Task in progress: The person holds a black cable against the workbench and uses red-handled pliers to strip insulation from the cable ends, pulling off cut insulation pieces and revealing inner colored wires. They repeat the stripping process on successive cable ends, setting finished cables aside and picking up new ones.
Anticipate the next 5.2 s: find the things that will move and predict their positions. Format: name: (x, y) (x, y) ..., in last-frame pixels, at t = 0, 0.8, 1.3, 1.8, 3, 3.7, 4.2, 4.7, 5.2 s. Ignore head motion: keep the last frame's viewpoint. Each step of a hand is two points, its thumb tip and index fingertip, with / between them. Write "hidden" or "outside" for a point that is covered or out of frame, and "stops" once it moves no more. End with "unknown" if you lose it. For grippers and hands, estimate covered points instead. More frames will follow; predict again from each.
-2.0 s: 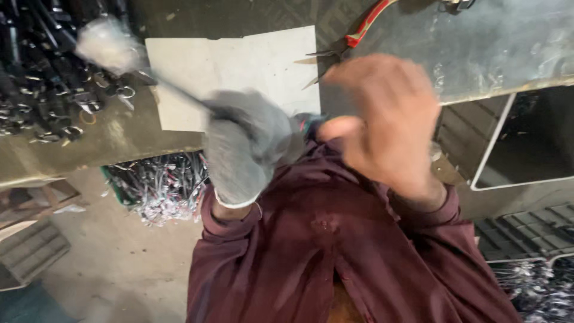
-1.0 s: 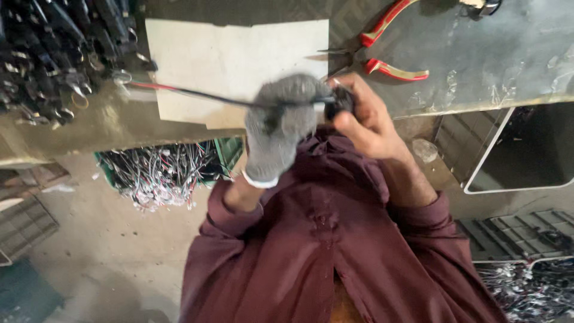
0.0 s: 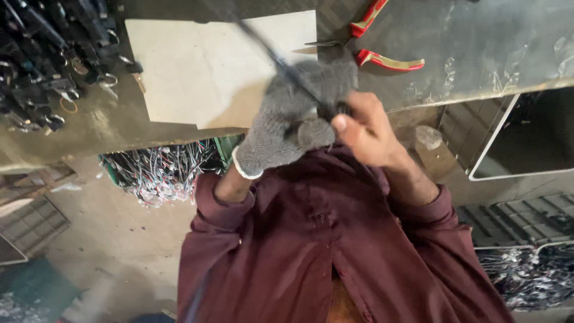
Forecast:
red-handled pliers: (361, 45) (361, 45) (385, 44) (341, 104) (332, 119) (325, 96) (347, 40) stops
black cable with colored wires: (274, 58) (291, 32) (338, 34) (380, 59) (361, 52) hidden hidden hidden hidden
left hand: (340, 134)/(327, 117) (310, 103)/(316, 62) (306, 102)/(316, 79) (331, 146)/(309, 77) (318, 140)/(301, 80) (295, 124)/(275, 76) (279, 84)/(246, 37) (341, 75)/(313, 1) (311, 106)/(328, 95)
right hand: (332, 119)/(326, 118) (324, 106)/(330, 77) (381, 63)/(396, 36) (319, 103)/(345, 87) (310, 104)/(331, 100) (322, 95)/(340, 79) outside outside (292, 197)/(278, 194)

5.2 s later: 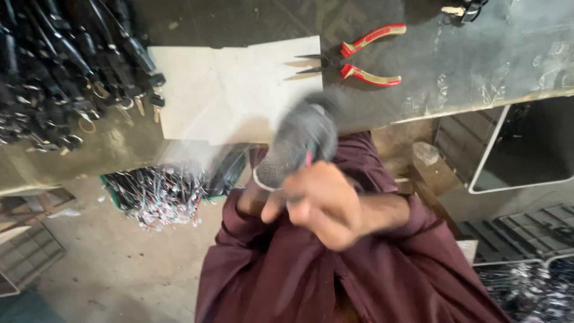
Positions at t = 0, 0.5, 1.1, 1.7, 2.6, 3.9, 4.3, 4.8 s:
red-handled pliers: (349, 61) (349, 61) (349, 61) (349, 61) (349, 61) (349, 61) (360, 57) (347, 113)
black cable with colored wires: (309, 154) (226, 107) (394, 163) (235, 129) (233, 90) (300, 30) (319, 51) (390, 74)
left hand: (319, 118)/(334, 109) (296, 155)/(297, 124) (368, 180)/(370, 169) (321, 135)/(310, 118) (316, 116)/(302, 95) (327, 109)/(322, 76) (297, 112)/(304, 97) (287, 126)/(300, 114)
right hand: (307, 202)/(293, 199) (318, 163)/(341, 138) outside/(495, 128) (334, 131)/(335, 105) (319, 128)/(326, 102) (322, 125)/(345, 75) (349, 84)/(375, 55) (320, 108)/(349, 99)

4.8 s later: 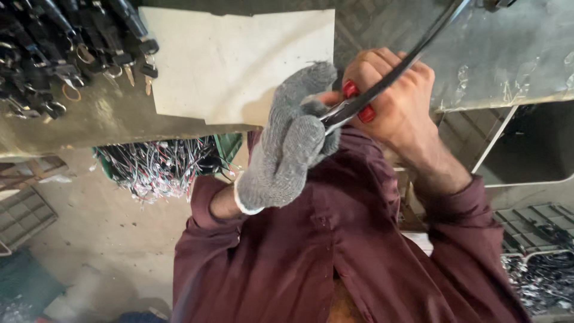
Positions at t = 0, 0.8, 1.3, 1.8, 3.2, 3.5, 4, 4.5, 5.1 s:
red-handled pliers: (357, 101) (358, 108) (364, 116) (355, 109) (367, 49) stops
black cable with colored wires: (408, 61) (380, 47) (390, 48) (384, 51) hidden hidden hidden hidden hidden
black cable with colored wires: hidden hidden hidden hidden hidden (346, 39) (252, 105) (420, 173) (301, 58)
left hand: (291, 110)/(306, 98) (340, 137)/(318, 85) (331, 126)/(325, 92) (327, 121)/(320, 71) (334, 95)/(326, 40) (336, 130)/(334, 118) (285, 123)/(288, 96) (392, 189)/(406, 176) (316, 101)/(321, 69)
right hand: (328, 92)/(360, 85) (343, 104)/(356, 87) (355, 112)/(366, 97) (335, 102)/(353, 91) unknown

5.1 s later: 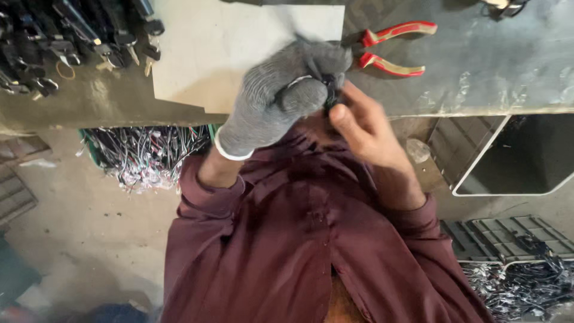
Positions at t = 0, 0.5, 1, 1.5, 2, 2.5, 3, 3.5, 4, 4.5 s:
red-handled pliers: (370, 49) (370, 49) (370, 49) (370, 49) (370, 49) (370, 49) (388, 46) (367, 97) (362, 103) (363, 112)
black cable with colored wires: (307, 52) (213, 117) (230, 69) (243, 60) (209, 112) (324, 31) (372, 25) (409, 58) (372, 51) (402, 52)
left hand: (321, 94)/(328, 63) (337, 124)/(330, 101) (342, 106)/(327, 77) (331, 112)/(321, 82) (333, 137)/(340, 112) (332, 99)/(337, 80) (325, 85)/(337, 62) (330, 126)/(335, 88) (344, 123)/(330, 71) (326, 105)/(331, 72)
right hand: (340, 109)/(330, 91) (348, 111)/(343, 82) (344, 111)/(347, 78) (347, 100)/(339, 97) (334, 124)/(319, 116) (351, 95)/(350, 63) (358, 75)/(390, 44) (336, 89)/(369, 79) (353, 102)/(368, 88) (349, 114)/(366, 101)

